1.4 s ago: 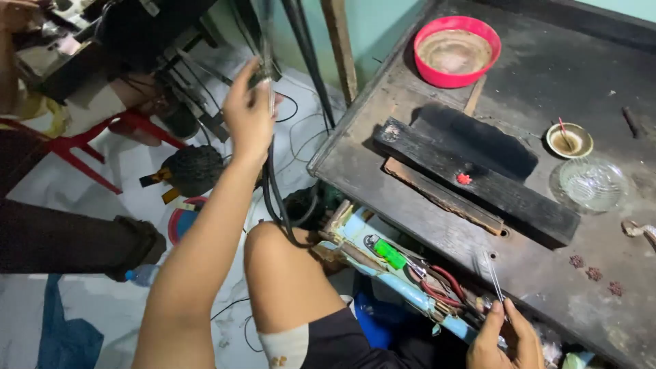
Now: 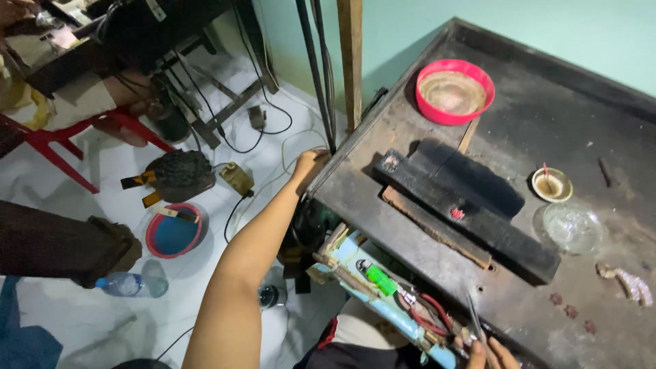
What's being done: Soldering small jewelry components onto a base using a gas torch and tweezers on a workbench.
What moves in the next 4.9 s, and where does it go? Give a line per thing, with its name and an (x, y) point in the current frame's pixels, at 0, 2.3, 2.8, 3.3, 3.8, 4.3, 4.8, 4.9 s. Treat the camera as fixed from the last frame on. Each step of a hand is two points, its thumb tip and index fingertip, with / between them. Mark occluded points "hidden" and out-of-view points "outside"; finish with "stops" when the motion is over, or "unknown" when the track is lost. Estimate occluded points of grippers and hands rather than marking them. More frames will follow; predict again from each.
metal tweezers: (476, 319) (444, 196) (445, 191) (445, 190) (452, 182) (449, 82) (460, 85) (456, 92)
small flower-shaped jewelry piece: (457, 213) (457, 213) (457, 213) (457, 213) (469, 204) (458, 89) (471, 93) (481, 104)
left hand: (332, 156)/(333, 154) (432, 191)/(438, 191) (433, 183)/(440, 185) (433, 183)/(438, 185) (439, 171)/(444, 175) (444, 77)/(440, 83) (447, 82)/(449, 88) (450, 92)/(452, 98)
right hand: (480, 344)/(492, 340) outside outside outside outside outside stops

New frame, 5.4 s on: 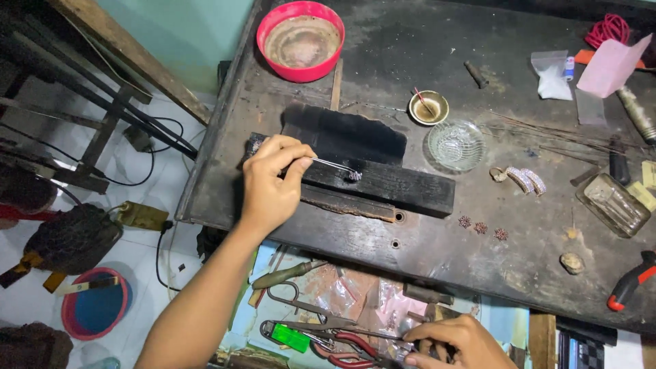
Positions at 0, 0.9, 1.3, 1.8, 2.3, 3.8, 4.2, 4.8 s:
metal tweezers: (324, 162) (311, 166) stops
left hand: (306, 155)/(313, 155) (290, 162)/(302, 162) (291, 164)/(301, 164) (295, 166)/(307, 166) stops

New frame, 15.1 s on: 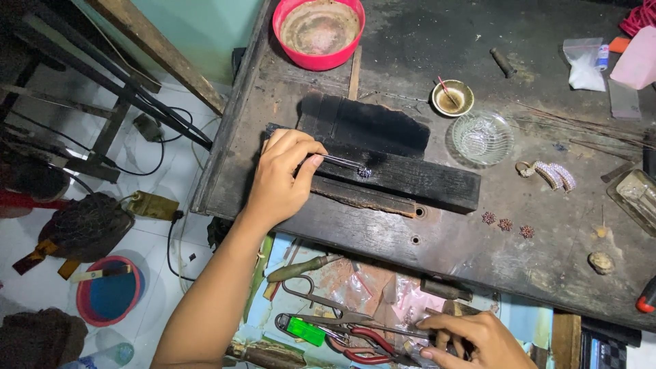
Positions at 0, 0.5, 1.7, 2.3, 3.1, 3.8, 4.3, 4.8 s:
metal tweezers: (334, 159) (334, 159) (334, 161) (335, 160) (334, 159) (320, 144) (294, 153) (314, 207)
ribbed clear glass bowl: (482, 138) (482, 138) (482, 138) (482, 138) (482, 138) (482, 138) (479, 138) (504, 152)
left hand: (317, 155)/(324, 156) (316, 155)/(323, 155) (316, 156)/(323, 157) (317, 155)/(322, 158) (316, 156)/(322, 157) (303, 152)/(304, 147) (298, 150)/(293, 156) (310, 215)/(300, 208)
right hand: (424, 350)/(419, 331) (423, 351)/(419, 332) (423, 350)/(418, 331) (423, 350)/(417, 331) (423, 349)/(417, 331) (483, 269)/(482, 238) (458, 152)/(482, 104) (471, 175)/(512, 103)

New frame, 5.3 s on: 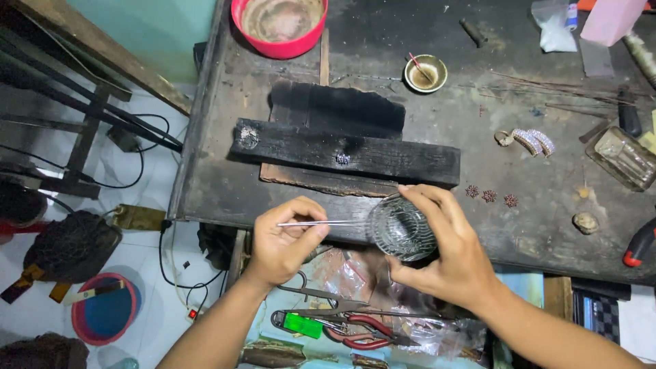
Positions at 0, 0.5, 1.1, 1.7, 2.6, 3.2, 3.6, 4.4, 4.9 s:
metal tweezers: (323, 222) (346, 235) (349, 234) (350, 235) (348, 237) (349, 236) (348, 237) (283, 211) (282, 149)
ribbed clear glass bowl: (403, 228) (395, 223) (395, 224) (395, 224) (394, 225) (393, 225) (394, 226) (427, 216) (467, 105)
left hand: (325, 226)/(323, 223) (353, 238)/(351, 233) (356, 238)/(355, 232) (356, 238)/(355, 232) (355, 240)/(355, 233) (355, 239)/(355, 233) (354, 238)/(354, 233) (287, 211)/(288, 210) (286, 147)/(285, 151)
right hand: (390, 257)/(403, 189) (379, 253)/(406, 196) (378, 254)/(407, 197) (378, 254)/(407, 198) (378, 255)/(407, 198) (378, 255)/(405, 199) (379, 255)/(406, 197) (405, 249)/(471, 162) (441, 124)/(505, 52)

